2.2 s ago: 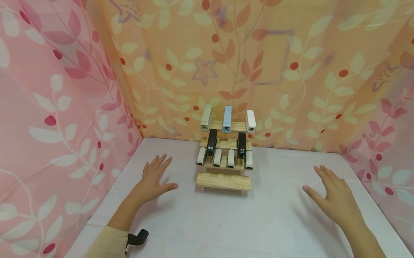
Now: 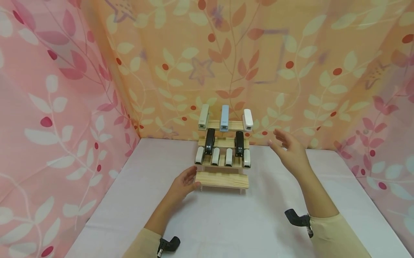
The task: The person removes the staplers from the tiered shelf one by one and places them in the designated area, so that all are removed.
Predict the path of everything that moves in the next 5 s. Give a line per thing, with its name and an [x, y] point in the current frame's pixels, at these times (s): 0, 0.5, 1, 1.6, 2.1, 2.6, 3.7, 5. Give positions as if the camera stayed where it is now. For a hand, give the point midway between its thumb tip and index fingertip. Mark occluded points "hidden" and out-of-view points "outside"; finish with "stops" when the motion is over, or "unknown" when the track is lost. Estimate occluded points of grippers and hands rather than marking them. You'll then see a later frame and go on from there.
white stapler: [248, 119] [248, 119] [248, 119] [248, 118] [248, 119] [254, 121] [272, 144] [274, 157]
right hand: [272, 135] [258, 123] [250, 122] [245, 122] [249, 123] [256, 124] [274, 150] [277, 162]

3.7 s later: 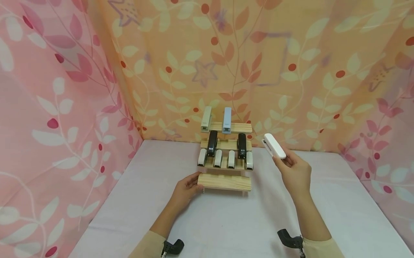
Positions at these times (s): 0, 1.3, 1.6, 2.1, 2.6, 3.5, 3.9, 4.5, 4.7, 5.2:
white stapler: [274, 146] [276, 159] [277, 162] [276, 167] [276, 169] stops
right hand: [277, 152] [280, 164] [280, 167] [279, 171] [279, 173] [273, 177] [272, 177] [274, 176] [275, 174] [276, 167]

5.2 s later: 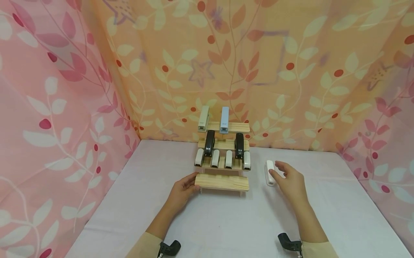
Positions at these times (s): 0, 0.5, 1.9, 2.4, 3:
right hand: [273, 167] [270, 161] [227, 120] [220, 124] [219, 126]

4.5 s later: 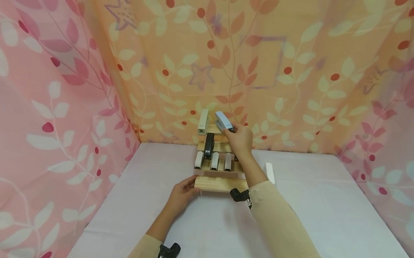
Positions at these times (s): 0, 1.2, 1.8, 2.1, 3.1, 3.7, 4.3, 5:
light blue stapler: [224, 122] [247, 125] [271, 141] [280, 149] [289, 161] [287, 169] [286, 172] [286, 175]
right hand: [225, 126] [253, 131] [279, 148] [289, 155] [296, 166] [293, 173] [292, 176] [290, 184]

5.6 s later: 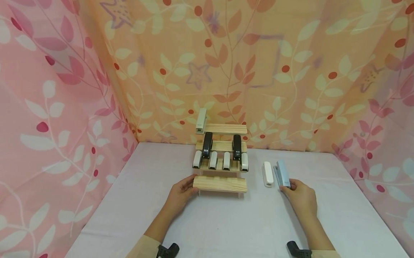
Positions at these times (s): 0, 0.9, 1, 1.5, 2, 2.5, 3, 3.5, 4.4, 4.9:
right hand: [285, 186] [285, 185] [286, 184] [287, 171] [276, 149] [242, 131] [213, 122] [203, 120] [195, 126] [195, 127]

